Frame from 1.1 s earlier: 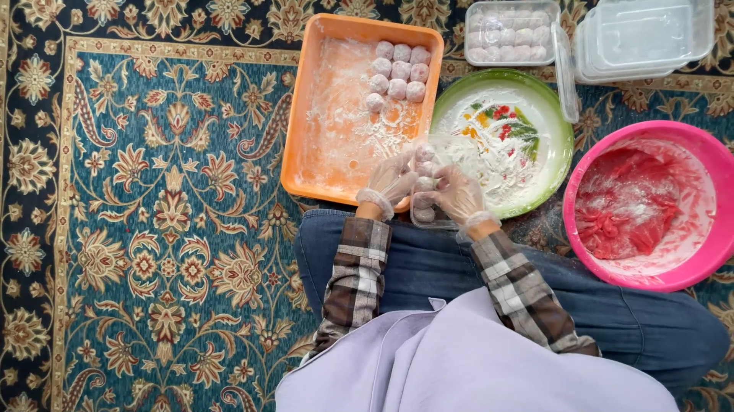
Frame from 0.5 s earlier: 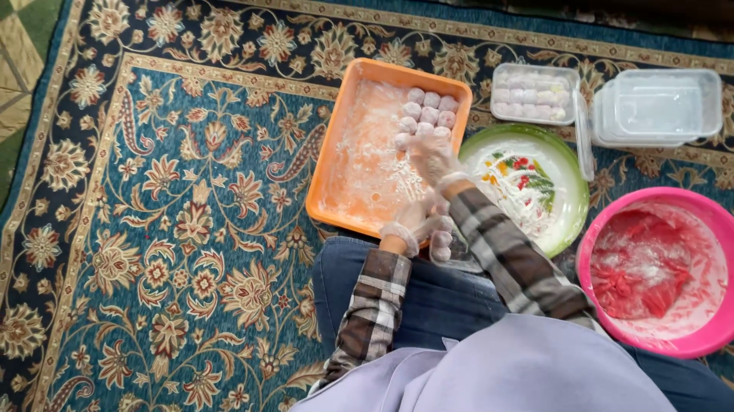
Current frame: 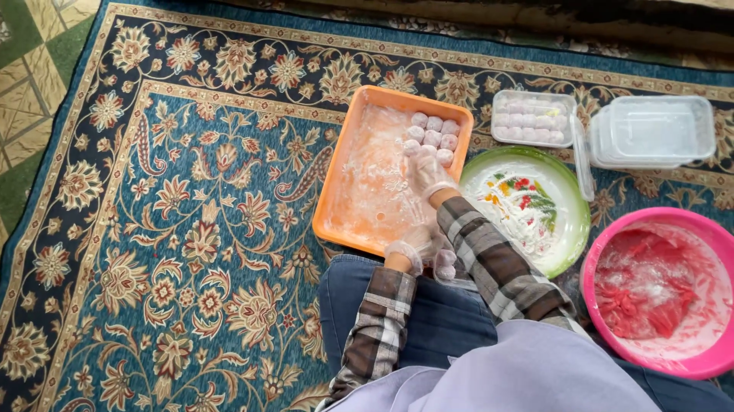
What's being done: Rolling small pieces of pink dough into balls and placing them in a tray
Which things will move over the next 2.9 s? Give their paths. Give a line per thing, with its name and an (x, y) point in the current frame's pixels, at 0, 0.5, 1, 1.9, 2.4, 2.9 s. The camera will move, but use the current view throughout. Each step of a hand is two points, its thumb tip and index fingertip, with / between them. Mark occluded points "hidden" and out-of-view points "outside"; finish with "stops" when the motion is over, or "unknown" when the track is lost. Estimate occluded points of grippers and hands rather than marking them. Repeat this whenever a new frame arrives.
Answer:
clear plastic container with dough balls: (456, 261) (465, 251) (466, 244) (461, 237) stops
floured pink dough ball: (441, 200) (478, 243) (463, 262) (460, 268) (459, 263) (460, 260)
left hand: (442, 239)/(438, 240) (440, 239)/(435, 243) (445, 235)/(439, 226) (435, 225)/(432, 221) (436, 212)/(434, 214) (435, 208)/(434, 206)
right hand: (412, 172)/(413, 173) (471, 241)/(477, 229) (464, 257)/(463, 252) (456, 256)/(454, 249) (451, 166)/(459, 162) (449, 154)/(451, 154)

